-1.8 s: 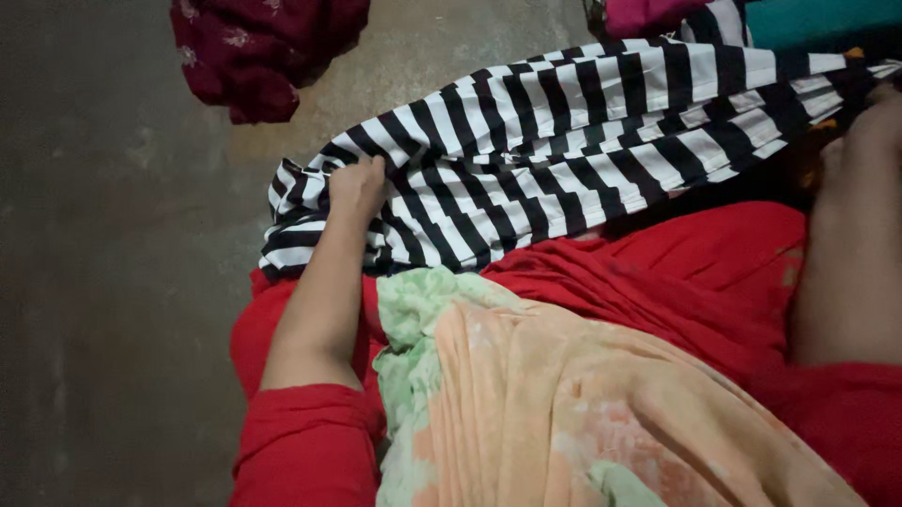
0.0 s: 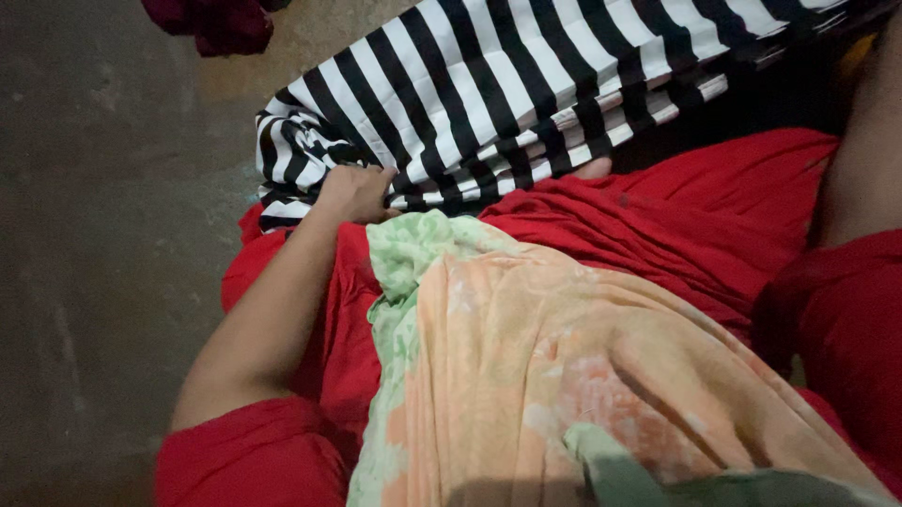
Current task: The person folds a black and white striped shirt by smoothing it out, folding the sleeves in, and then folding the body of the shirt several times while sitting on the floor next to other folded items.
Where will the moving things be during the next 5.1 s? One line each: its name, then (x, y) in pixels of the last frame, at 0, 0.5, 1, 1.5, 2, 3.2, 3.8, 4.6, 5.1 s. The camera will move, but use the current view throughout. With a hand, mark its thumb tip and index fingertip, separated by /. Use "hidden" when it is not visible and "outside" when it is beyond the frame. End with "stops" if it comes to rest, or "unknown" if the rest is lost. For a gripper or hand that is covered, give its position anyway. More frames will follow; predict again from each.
black and white striped shirt: (528, 92) (544, 73) (410, 38) (392, 31) (414, 73) (409, 144) (410, 159) (390, 148) (385, 150)
left hand: (400, 219)/(391, 176) (352, 182)/(351, 176) outside outside (56, 190)/(63, 176) (213, 264)/(212, 249) (215, 241)/(219, 238) (189, 222)/(191, 218) (194, 211)/(188, 211)

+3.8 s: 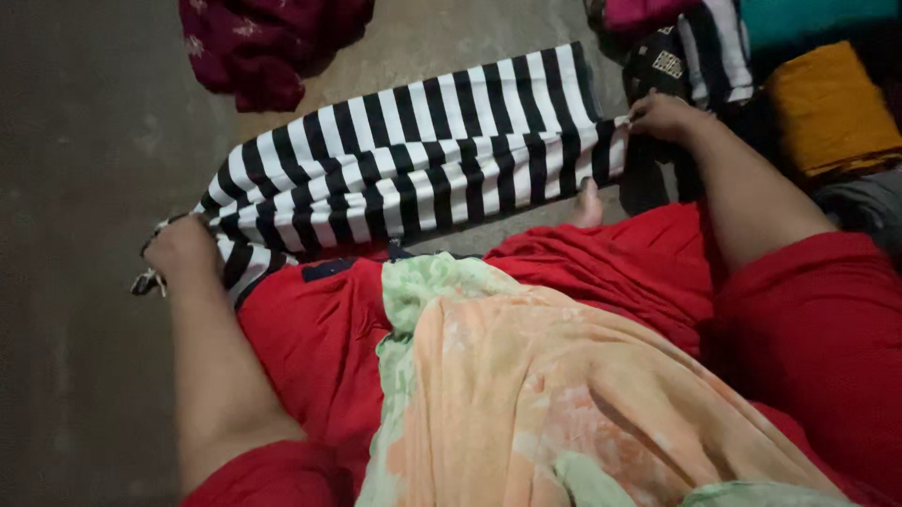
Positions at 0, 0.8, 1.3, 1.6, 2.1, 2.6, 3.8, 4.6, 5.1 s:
black and white striped shirt: (402, 166) (384, 154) (379, 154) (377, 159) (379, 158) (386, 168) (407, 197) (381, 166) (380, 163)
left hand: (197, 233)/(200, 231) (171, 211)/(173, 208) (179, 199)/(172, 199) (209, 202)/(179, 187) (291, 238)/(288, 212) (280, 223)/(285, 213) (290, 232)/(282, 219) (278, 160)/(252, 141) (314, 171)/(295, 150)
right hand: (633, 133)/(630, 128) (615, 101)/(620, 95) (606, 94)/(609, 87) (589, 98)/(612, 53) (600, 187)/(582, 145) (606, 155)/(601, 148) (631, 157)/(621, 154) (595, 153)/(630, 108) (615, 131)/(616, 122)

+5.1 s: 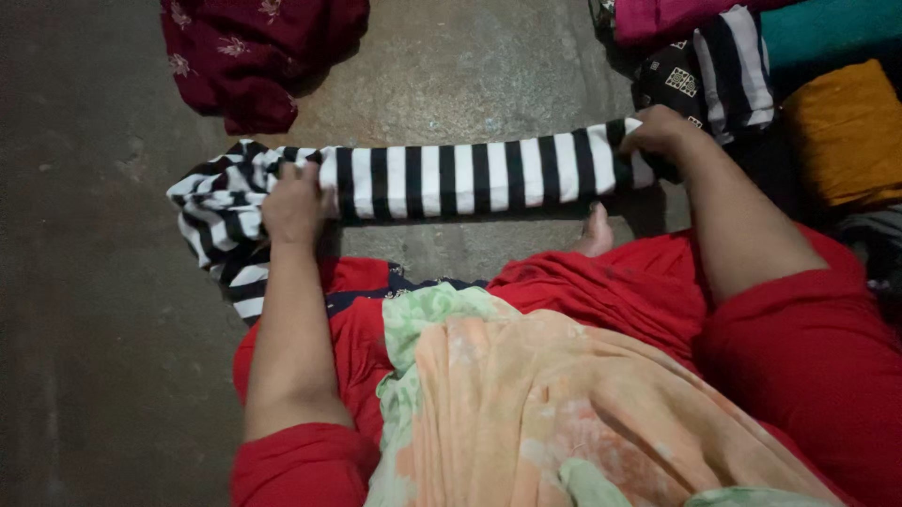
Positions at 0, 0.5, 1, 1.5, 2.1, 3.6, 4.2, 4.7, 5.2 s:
black and white striped shirt: (395, 183) (377, 182) (377, 185) (417, 183) (538, 165) (555, 141) (582, 141) (550, 165) (572, 153)
left hand: (331, 191)/(313, 171) (379, 207)/(375, 175) (382, 208)/(378, 178) (403, 210)/(400, 185) (450, 170)/(448, 157) (369, 151)/(365, 145) (387, 159)/(393, 158) (378, 165)/(386, 163) (371, 164)/(385, 169)
right hand: (624, 150)/(624, 140) (548, 131)/(552, 103) (530, 181)/(546, 177) (568, 168)/(578, 146) (706, 102)/(708, 86) (664, 40)/(701, 2) (494, 177)/(505, 115) (535, 139)/(530, 131) (613, 92)/(618, 87)

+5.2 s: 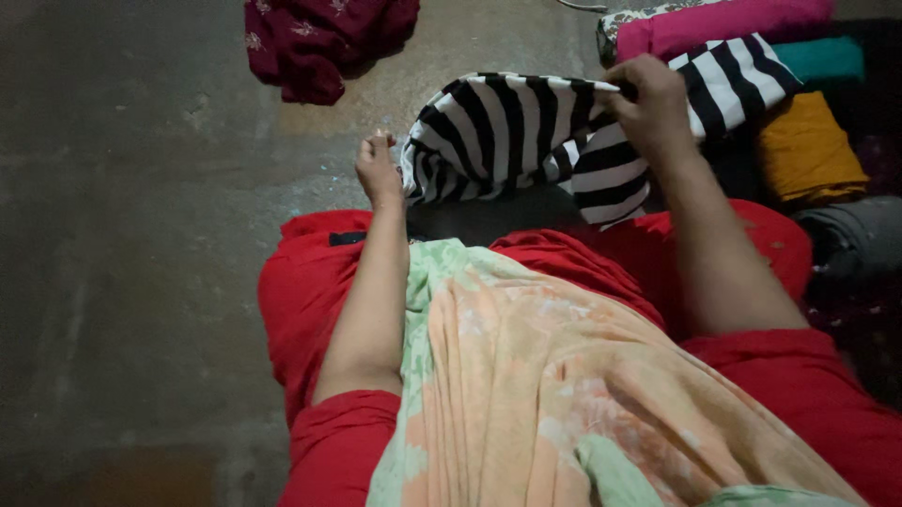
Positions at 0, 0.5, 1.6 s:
black and white striped shirt: (564, 141) (552, 162) (569, 164)
left hand: (377, 131)/(390, 139) (344, 137)/(354, 141) (501, 221)/(504, 201)
right hand: (605, 86)/(609, 82) (573, 355)/(566, 348) (623, 206)/(614, 174)

